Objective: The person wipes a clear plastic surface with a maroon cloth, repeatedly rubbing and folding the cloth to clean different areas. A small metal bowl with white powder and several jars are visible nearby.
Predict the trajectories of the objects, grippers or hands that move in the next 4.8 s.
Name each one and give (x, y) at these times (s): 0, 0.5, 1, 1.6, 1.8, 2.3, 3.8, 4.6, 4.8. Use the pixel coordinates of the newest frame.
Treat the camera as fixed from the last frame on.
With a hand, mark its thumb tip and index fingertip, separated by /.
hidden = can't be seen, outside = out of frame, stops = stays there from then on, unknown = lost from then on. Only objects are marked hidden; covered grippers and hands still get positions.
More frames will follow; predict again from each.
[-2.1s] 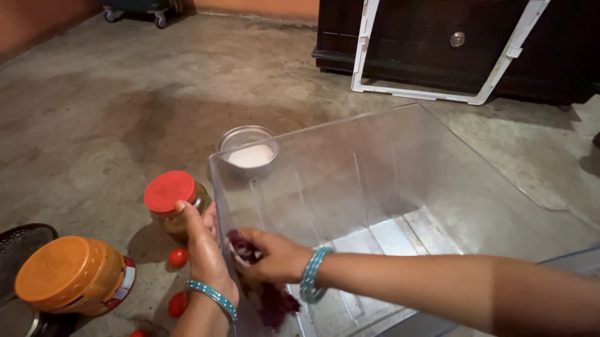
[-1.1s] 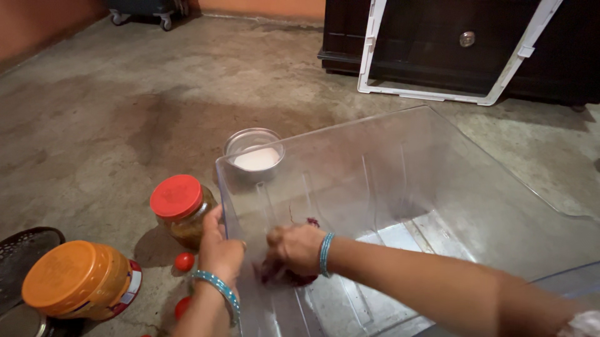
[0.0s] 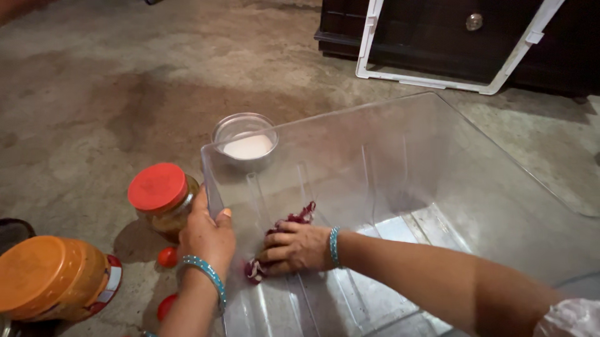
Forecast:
maroon patterned cloth: (279, 239) (331, 210) (294, 196) (285, 209) (290, 224) (294, 201) (338, 177) (323, 172) (322, 176)
clear plastic fridge drawer: (384, 220) (382, 223) (382, 219) (381, 215) (381, 217) (388, 220) (368, 206) (366, 198) (368, 200)
left hand: (226, 213)/(207, 185) (225, 214)/(205, 185) (225, 215)/(205, 187) (225, 214)/(202, 179) (226, 214)/(204, 181) (225, 215)/(186, 182) (281, 161)/(287, 141) (271, 176)/(263, 143) (272, 195)/(257, 157)
right hand: (288, 265)/(263, 271) (318, 235)/(315, 235) (299, 224)/(266, 211) (273, 195)/(244, 179) (288, 232)/(262, 221) (292, 199)/(258, 173) (339, 154)/(309, 153) (317, 165)/(293, 136) (318, 176)/(295, 145)

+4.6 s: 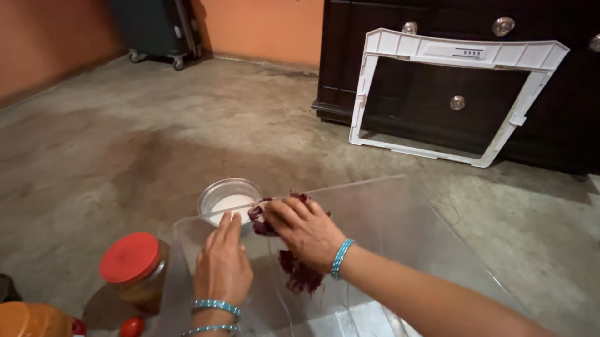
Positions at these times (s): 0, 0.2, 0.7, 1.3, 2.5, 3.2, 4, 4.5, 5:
maroon patterned cloth: (291, 245) (290, 249) (301, 285) (280, 258) (264, 274) (268, 241) (283, 315) (290, 262) (289, 264)
clear plastic fridge drawer: (333, 276) (335, 279) (336, 283) (337, 281) (342, 282) (343, 283) (343, 286) (334, 289) (331, 284)
left hand: (239, 247)/(235, 214) (239, 266)/(228, 228) (228, 264)/(217, 228) (224, 254)/(204, 224) (215, 261)/(207, 236) (213, 250)/(204, 230) (217, 256)/(207, 233) (232, 266)/(223, 230) (236, 275)/(239, 243)
right hand: (287, 237)/(264, 209) (287, 248)/(267, 217) (291, 269)/(263, 255) (268, 282)/(237, 273) (266, 326)/(241, 323) (256, 283)/(225, 243) outside (286, 250)/(267, 219) (297, 278)/(269, 251)

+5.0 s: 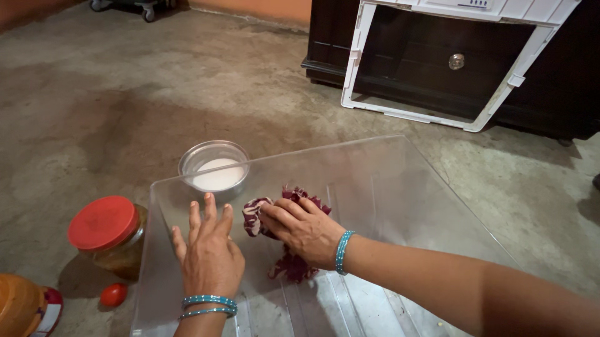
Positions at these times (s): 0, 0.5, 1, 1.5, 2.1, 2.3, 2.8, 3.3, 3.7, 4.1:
maroon patterned cloth: (283, 229) (304, 259) (322, 253) (301, 206) (305, 214) (312, 224) (330, 248) (342, 197) (341, 205) (342, 224)
clear plastic fridge drawer: (326, 248) (329, 247) (322, 248) (319, 247) (316, 245) (316, 244) (321, 246) (317, 246) (317, 244) (312, 246)
left hand: (227, 241)/(230, 208) (226, 242)/(230, 205) (229, 240)/(226, 205) (258, 214)/(251, 196) (255, 223)/(245, 194) (260, 222)/(248, 193) (261, 228)/(254, 194) (273, 217)/(273, 183) (285, 236)/(286, 191) (285, 239)/(286, 192)
right hand: (291, 243)/(262, 216) (308, 287)/(287, 278) (315, 235)/(301, 243) (297, 218)/(269, 184) (311, 265)/(279, 233) (322, 266)/(282, 250) (338, 281)/(316, 286) (346, 206)/(321, 179) (344, 219)/(325, 196) (349, 246)/(333, 222)

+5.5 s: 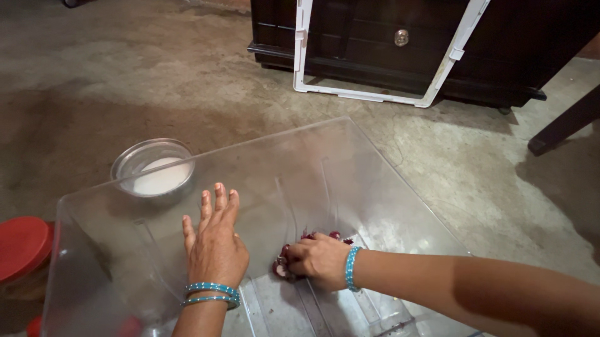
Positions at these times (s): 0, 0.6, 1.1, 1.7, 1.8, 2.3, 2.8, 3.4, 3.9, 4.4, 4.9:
maroon patterned cloth: (298, 257) (315, 242) (301, 215) (158, 199) (123, 203) (167, 223) (155, 188) (264, 158) (285, 165) (289, 235) (287, 166)
clear plastic fridge drawer: (262, 242) (269, 239) (269, 239) (265, 241) (270, 243) (265, 244) (266, 244) (254, 239) (261, 239) (254, 240) (250, 250)
left hand: (232, 237)/(232, 189) (282, 213)/(263, 179) (280, 192)/(285, 185) (133, 215)/(103, 203) (96, 230)/(70, 217) (48, 240)/(47, 226) (96, 219)/(76, 213) (211, 214)/(187, 181) (239, 221)/(221, 185) (243, 226)/(224, 184) (241, 225)/(230, 176)
right hand: (307, 278)/(294, 276) (307, 218)/(293, 215) (312, 236)/(290, 191) (179, 224)/(144, 208) (135, 230)/(93, 213) (166, 285)/(132, 268) (165, 222)/(116, 222) (287, 176)/(247, 158) (305, 180)/(287, 164) (307, 248)/(287, 245) (305, 191)/(285, 171)

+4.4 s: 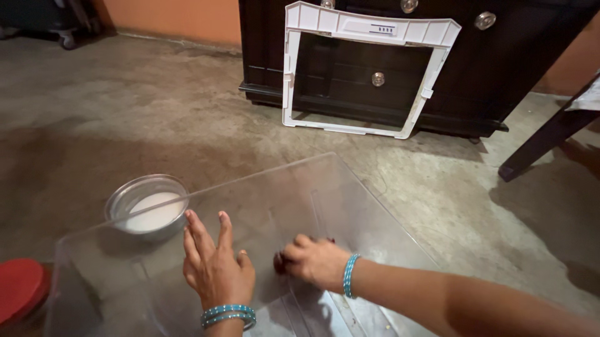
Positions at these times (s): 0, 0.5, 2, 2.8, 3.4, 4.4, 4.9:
maroon patterned cloth: (286, 261) (282, 196) (307, 159) (313, 186) (318, 242) (333, 258) (342, 268)
clear plastic fridge drawer: (253, 267) (250, 276) (257, 269) (260, 262) (259, 265) (265, 272) (266, 276)
left hand: (242, 254)/(224, 215) (240, 253)/(230, 207) (279, 247)/(261, 211) (285, 259)/(269, 216) (283, 258)/(267, 216) (304, 260)/(300, 222) (300, 267)/(295, 225)
right hand: (304, 273)/(285, 271) (300, 218)/(281, 200) (323, 183)/(309, 162) (328, 210)/(308, 190) (342, 267)/(324, 255) (350, 273)/(349, 267) (361, 303)/(357, 289)

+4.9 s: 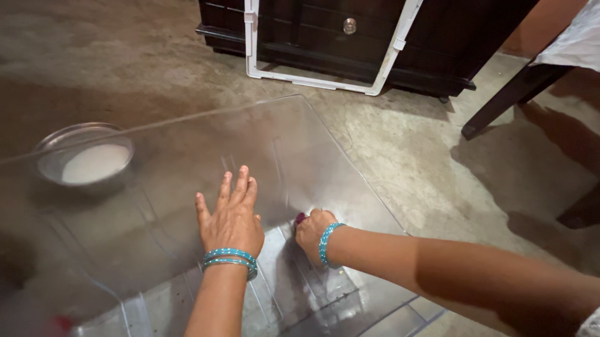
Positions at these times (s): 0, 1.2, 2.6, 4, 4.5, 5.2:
maroon patterned cloth: (302, 221) (301, 222) (315, 267) (308, 245) (303, 265) (294, 241)
right hand: (318, 253)/(315, 240) (310, 225)/(305, 207) (317, 264)/(297, 256) (296, 200)/(289, 193) (319, 269)/(293, 253) (305, 248)/(297, 237)

